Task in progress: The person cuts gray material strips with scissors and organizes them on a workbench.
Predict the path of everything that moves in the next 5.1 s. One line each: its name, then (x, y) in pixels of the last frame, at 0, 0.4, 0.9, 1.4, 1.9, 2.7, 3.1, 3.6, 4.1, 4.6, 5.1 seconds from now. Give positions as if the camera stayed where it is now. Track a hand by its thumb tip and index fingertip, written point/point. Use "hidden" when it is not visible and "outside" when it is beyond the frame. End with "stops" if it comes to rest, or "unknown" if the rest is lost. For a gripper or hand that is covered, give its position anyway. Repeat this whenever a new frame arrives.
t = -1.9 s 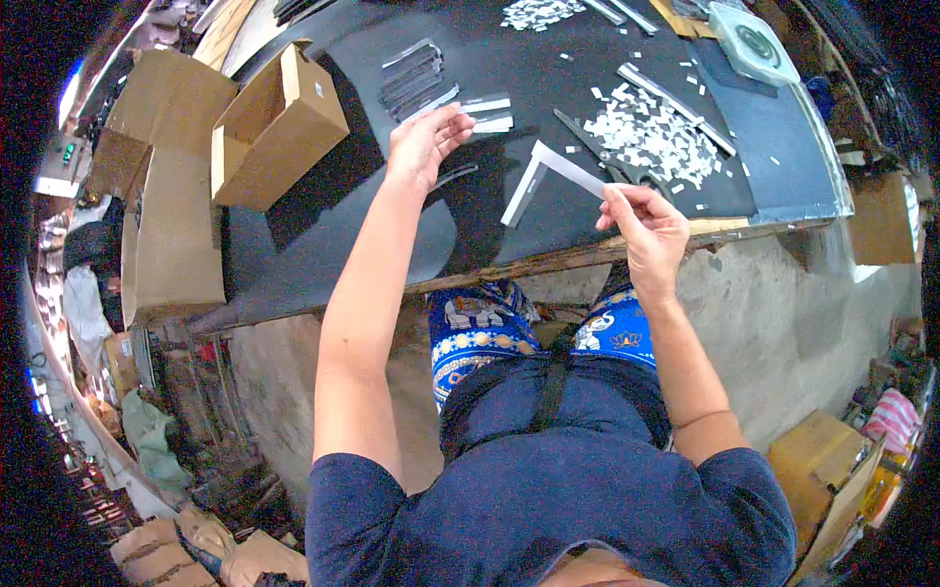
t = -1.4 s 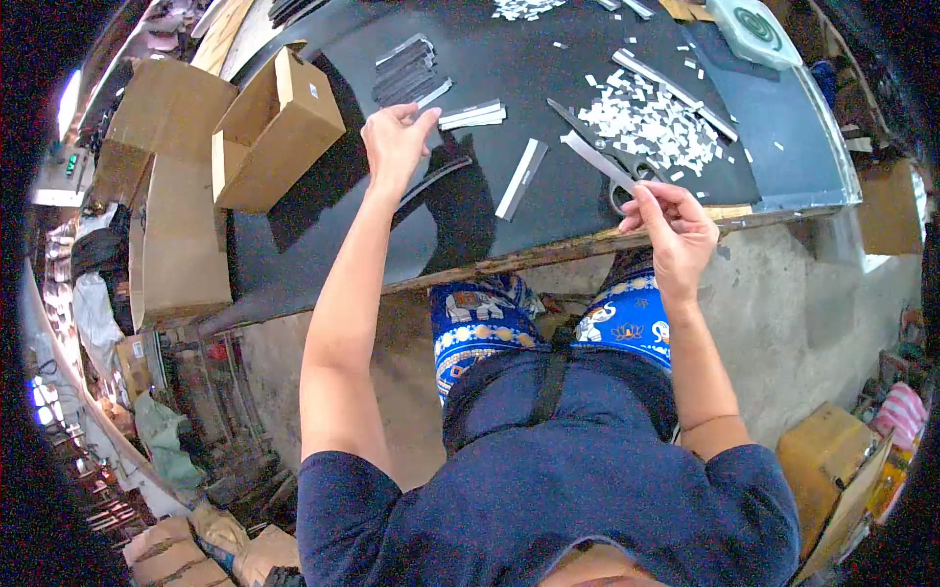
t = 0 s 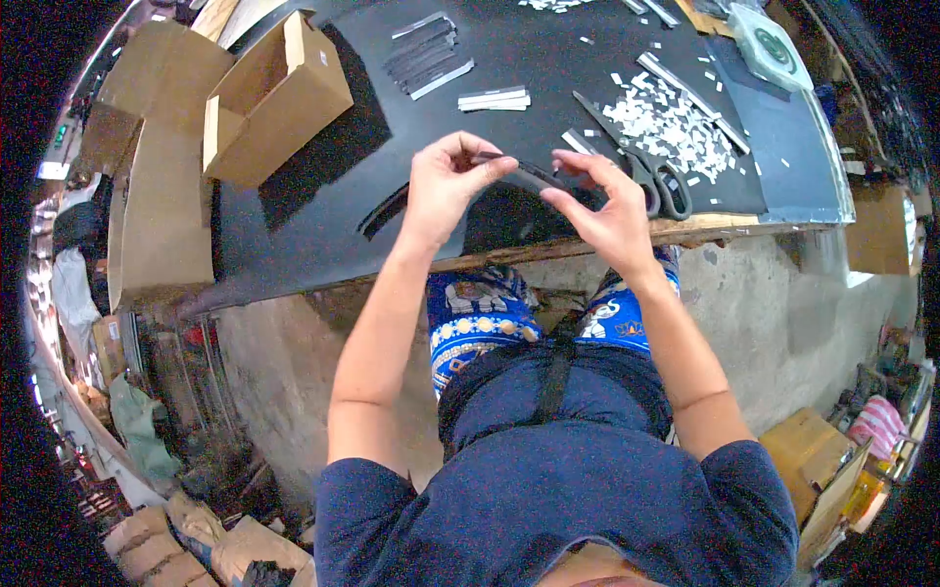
short gray strip with white edge: (579, 144) (579, 144) (579, 144) (579, 144) (579, 144) (579, 144) (579, 144) (576, 150) (569, 151) (487, 195) (483, 191)
short gray strip with white edge: (520, 175) (507, 182) (508, 191) (510, 189) (515, 188) (512, 187) (513, 187) (523, 186) (520, 185) (512, 190) (510, 188)
left hand: (506, 165)/(497, 156) (492, 189)/(481, 180) (480, 204)/(467, 165) (489, 206)/(485, 183) (493, 199)/(488, 185) (486, 207)/(481, 181) (490, 198)/(488, 185) stops
right hand: (551, 196)/(563, 161) (527, 190)/(526, 178) (536, 192)/(534, 182) (533, 192)/(529, 180) (535, 192)/(527, 156) (539, 184)/(533, 176) (540, 186)/(534, 179) (601, 164)/(612, 153) (599, 158)/(603, 152) (530, 194)/(531, 188) (528, 190)/(529, 184)

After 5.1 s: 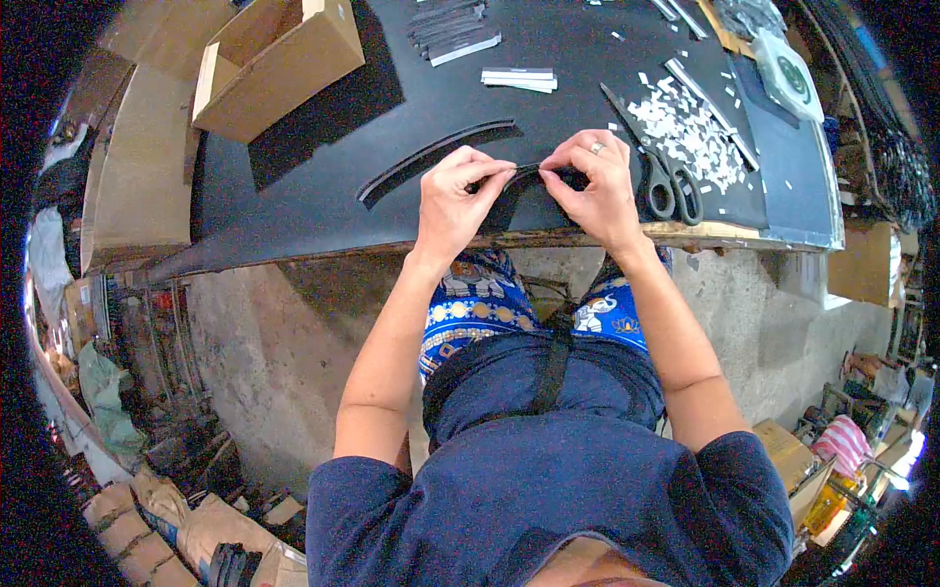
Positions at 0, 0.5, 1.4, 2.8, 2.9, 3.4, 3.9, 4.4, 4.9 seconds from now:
black-handled scissors: (654, 157) (654, 157) (654, 157) (654, 157) (654, 157) (665, 158) (686, 168) (692, 207) (691, 203)
short gray strip with white edge: (529, 169) (528, 169) (526, 166) (680, 209) (688, 211) (670, 180) (677, 158) (701, 163) (708, 174)
short gray strip with white edge: (529, 170) (528, 171) (527, 170) (600, 188) (604, 190) (587, 162) (602, 145) (627, 152) (631, 160)
right hand: (550, 175)/(553, 169) (546, 176)/(552, 169) (547, 175)/(550, 169) (610, 205)/(608, 170) (614, 208)/(612, 176) (665, 196)/(685, 174) (689, 207)/(683, 170) (682, 245)/(674, 224) (681, 236)/(673, 217)

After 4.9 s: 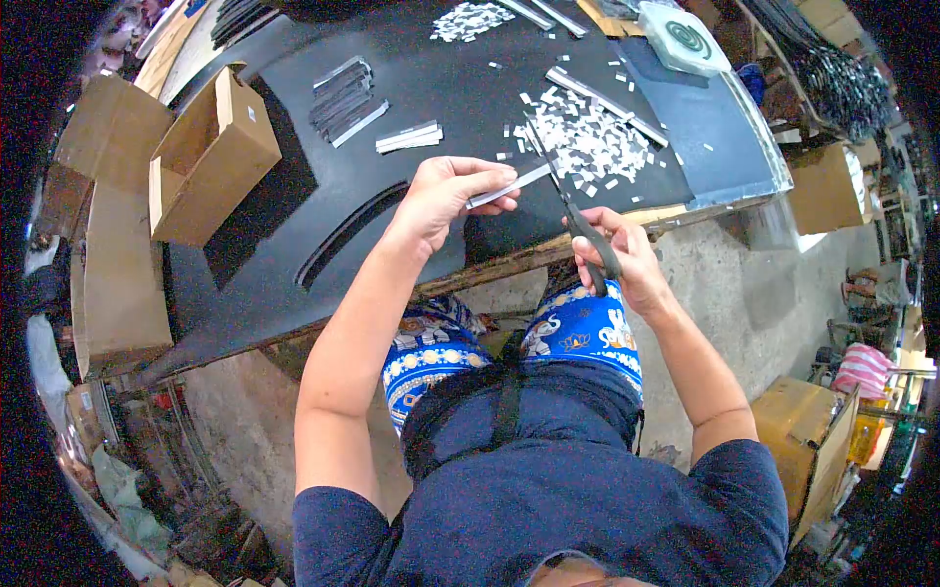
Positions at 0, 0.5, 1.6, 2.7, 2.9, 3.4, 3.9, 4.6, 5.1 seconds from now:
black-handled scissors: (568, 207) (568, 205) (581, 182) (538, 188) (549, 225) (556, 231) (556, 229) (577, 214) (564, 169)
short gray strip with white edge: (510, 185) (511, 184) (541, 218) (484, 200) (481, 218) (494, 224) (496, 224) (512, 204) (456, 183)
short gray strip with white edge: (510, 185) (511, 184) (541, 218) (484, 200) (481, 218) (494, 224) (496, 224) (512, 204) (456, 183)
left hand: (509, 172)/(513, 177) (509, 171)/(513, 176) (537, 211)/(534, 210) (472, 175)/(485, 175) (491, 189)/(495, 195) (516, 199)/(514, 207) (522, 201)/(521, 205) (544, 179)/(541, 189) (443, 156)/(450, 156)
right hand: (572, 241)/(569, 224) (572, 240)/(570, 222) (569, 214)/(573, 179) (529, 239)/(545, 202) (550, 273)/(552, 244) (558, 277)/(560, 250) (557, 274)/(563, 246) (572, 253)/(577, 236) (572, 203)/(601, 178)

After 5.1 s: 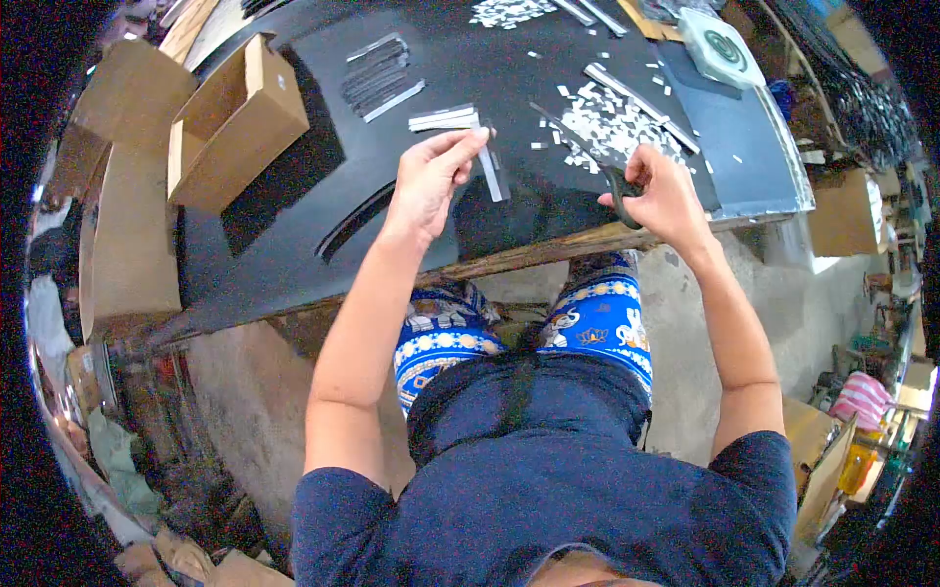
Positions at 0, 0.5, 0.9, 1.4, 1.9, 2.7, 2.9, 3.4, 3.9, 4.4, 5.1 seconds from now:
black-handled scissors: (602, 164) (557, 167) stops
short gray strip with white edge: (492, 167) (456, 195) (459, 198) (460, 201) (460, 203) (476, 181) (479, 177) (484, 167) (484, 193) (481, 191) (498, 171)
short gray strip with white edge: (492, 167) (451, 197) (453, 200) (454, 202) (454, 205) (472, 187) (477, 183) (484, 197) (480, 203) (477, 200) (472, 206)
short gray strip with white edge: hidden hidden hidden hidden hidden (421, 183) (412, 138) hidden hidden hidden hidden
left hand: (482, 139)/(488, 139) (422, 204)/(424, 207) (428, 205)/(431, 206) (430, 204)/(433, 206) (427, 200)/(437, 205) (391, 177)/(406, 183) (374, 134)/(384, 143) (454, 172)/(464, 183) (454, 180)/(462, 193) (466, 197)/(467, 192) (445, 199)/(445, 196)
right hand: (604, 199)/(635, 177) (533, 184)/(529, 158) (481, 210)/(473, 184) (483, 206)/(479, 187) (484, 210)/(480, 193) (502, 198)/(502, 182) (507, 195)/(506, 178) (518, 180)/(519, 166) (507, 203)/(508, 190) (509, 201)/(509, 188) (511, 188)/(511, 166)

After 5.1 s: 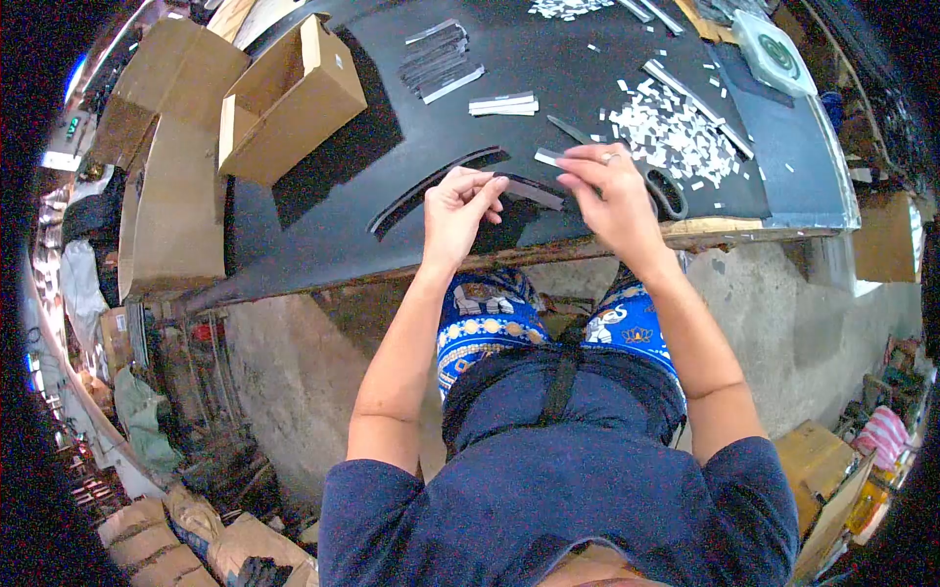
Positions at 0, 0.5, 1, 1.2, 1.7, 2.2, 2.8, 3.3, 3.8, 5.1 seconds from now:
bunch of long black strips: (420, 183) (420, 183) (420, 183) (420, 183) (420, 183) (420, 183) (420, 183) (420, 183) (420, 183) (444, 163)
short gray strip with white edge: (530, 192) (507, 200) (495, 103) (507, 101) hidden hidden hidden hidden hidden hidden
small stack of gray and white strips: (504, 104) (504, 104) (504, 104) (504, 104) (510, 104) (513, 107) (508, 110) (465, 76) (460, 75) (452, 84)
left hand: (504, 184)/(503, 180) (498, 212)/(493, 182) (469, 116)/(468, 106) (488, 101)/(489, 93) (502, 113)/(503, 81) (506, 116)/(504, 98) (501, 119)/(496, 100) (461, 84)/(452, 71) (452, 81)/(443, 70) (462, 162)/(460, 147)
right hand: (570, 177)/(571, 156) (533, 205)/(527, 191) (555, 186)/(560, 160) (555, 189)/(566, 157) (552, 194)/(558, 168) (555, 194)/(556, 173) (556, 191)/(556, 175) (554, 194)/(552, 182) (551, 194)/(551, 184) (503, 152)/(491, 120)

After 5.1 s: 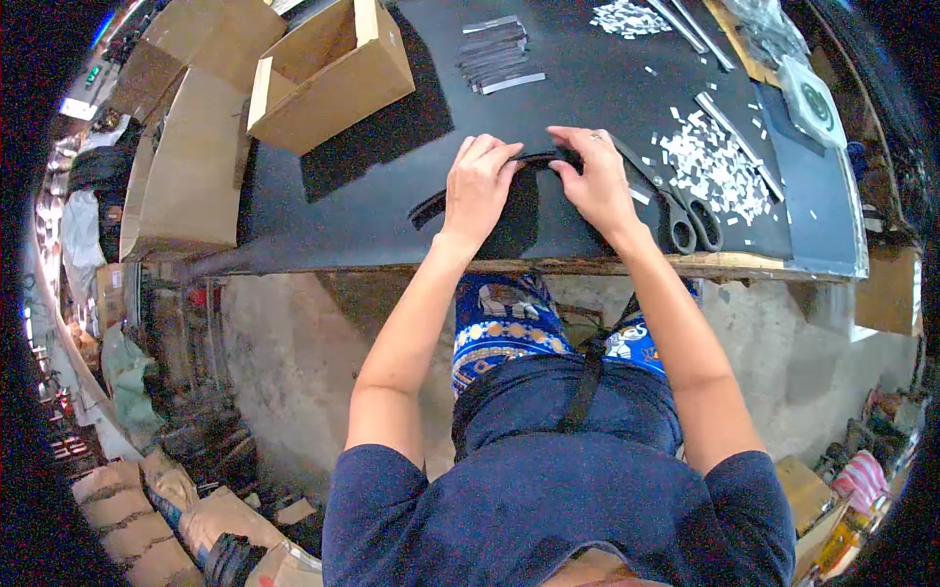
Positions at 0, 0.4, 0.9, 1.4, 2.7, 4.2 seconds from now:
bunch of long black strips: (511, 163) (515, 202) (525, 212) (527, 216) (526, 213) (534, 213)
short gray strip with white edge: (636, 195) (636, 195) (636, 195) (636, 195) (612, 178) (572, 209)
left hand: (516, 163)/(517, 148) (545, 199)/(547, 191) (558, 213)/(559, 199) (559, 213)/(564, 196) (554, 215)/(557, 205) (552, 211)/(557, 199)
right hand: (559, 161)/(553, 126) (587, 200)/(603, 137) (600, 240)/(635, 165) (595, 241)/(624, 166) (633, 189)/(635, 176) (590, 214)/(592, 207)

